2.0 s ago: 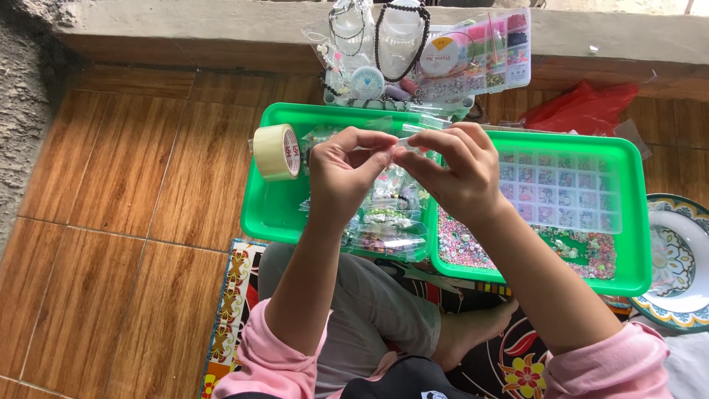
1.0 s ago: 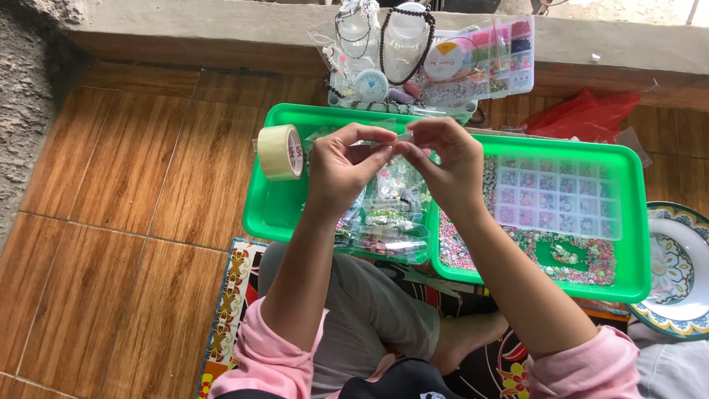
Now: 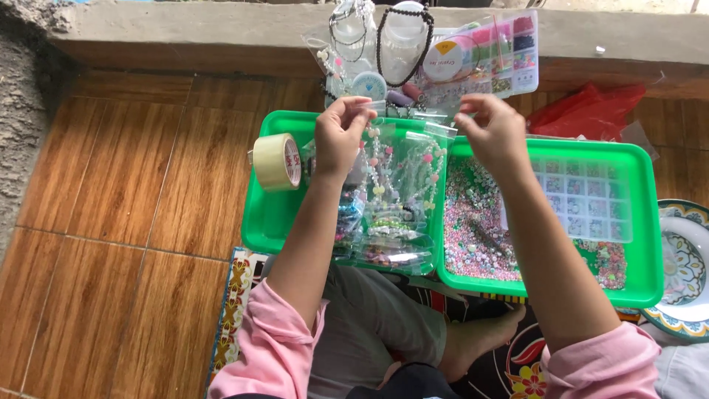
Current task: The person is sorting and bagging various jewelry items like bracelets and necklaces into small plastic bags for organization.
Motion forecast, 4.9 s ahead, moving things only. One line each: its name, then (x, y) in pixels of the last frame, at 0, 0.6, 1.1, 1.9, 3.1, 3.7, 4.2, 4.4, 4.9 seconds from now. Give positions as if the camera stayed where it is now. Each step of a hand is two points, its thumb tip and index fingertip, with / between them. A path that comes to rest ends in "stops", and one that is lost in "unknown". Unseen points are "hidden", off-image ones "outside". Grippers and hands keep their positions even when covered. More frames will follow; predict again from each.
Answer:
clear plastic bag with pastel bead jewelry: (378, 153) (396, 159) (383, 149) (379, 163) (416, 161) hidden hidden hidden hidden
clear plastic bag with colorful charm bracelet: (427, 166) (427, 153) (425, 148) (441, 140) (484, 149) (442, 166) (450, 183) (451, 184) (451, 192)
left hand: (368, 113)/(371, 102) (421, 128)/(415, 105) (380, 114)/(375, 95) (361, 140)/(368, 120) (413, 143)/(417, 119) (420, 137)/(413, 132) (435, 154)/(444, 158) (434, 159)/(441, 163) (440, 177)/(438, 173)
right hand: (459, 119)/(461, 103) (443, 131)/(447, 117) (450, 116)/(456, 100) (471, 103)/(473, 99) (501, 104)/(506, 100) (446, 138)/(438, 111) (456, 149)/(450, 143) (451, 150)/(451, 149) (451, 151)/(448, 151)

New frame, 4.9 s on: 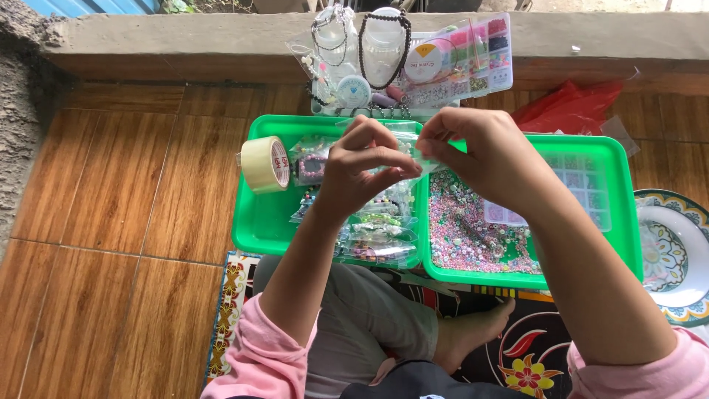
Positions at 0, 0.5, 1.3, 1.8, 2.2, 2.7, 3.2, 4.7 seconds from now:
clear plastic bag with colorful charm bracelet: (410, 181) (410, 178) (409, 169) (402, 175) (395, 167) (393, 165) stops
thin adhesive backing strip: hidden (426, 166) (427, 165) (444, 115) (439, 180) (433, 156) (436, 154) (420, 174)
left hand: (419, 172)/(417, 169) (410, 171)/(410, 180) (407, 167)/(410, 180) (397, 160)/(402, 169) (394, 143)/(397, 132) (394, 140)/(396, 123) (393, 136)/(396, 121) (383, 131)/(392, 115)
right hand: (430, 147)/(428, 147) (440, 124)/(419, 146) (427, 147)/(426, 147) (458, 109)/(453, 114) (443, 173)/(431, 152) (440, 145)/(420, 130) (445, 141)/(419, 125) (418, 172)/(411, 130)

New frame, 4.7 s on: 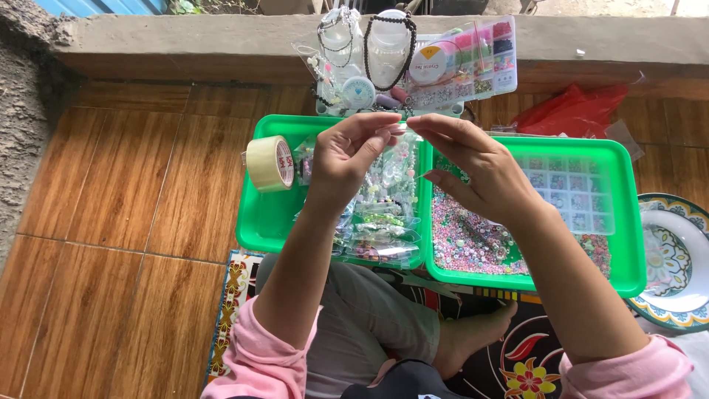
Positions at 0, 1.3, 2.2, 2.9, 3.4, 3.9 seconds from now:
left hand: (389, 132)/(398, 116) (408, 142)/(399, 117) (403, 145)/(407, 128) (412, 143)/(413, 135) (407, 140)/(399, 115) (403, 147)/(401, 132)
right hand: (424, 174)/(417, 132) (421, 184)/(422, 129) (428, 188)/(422, 126) (427, 189)/(415, 139) (427, 169)/(418, 146) (435, 170)/(425, 143)

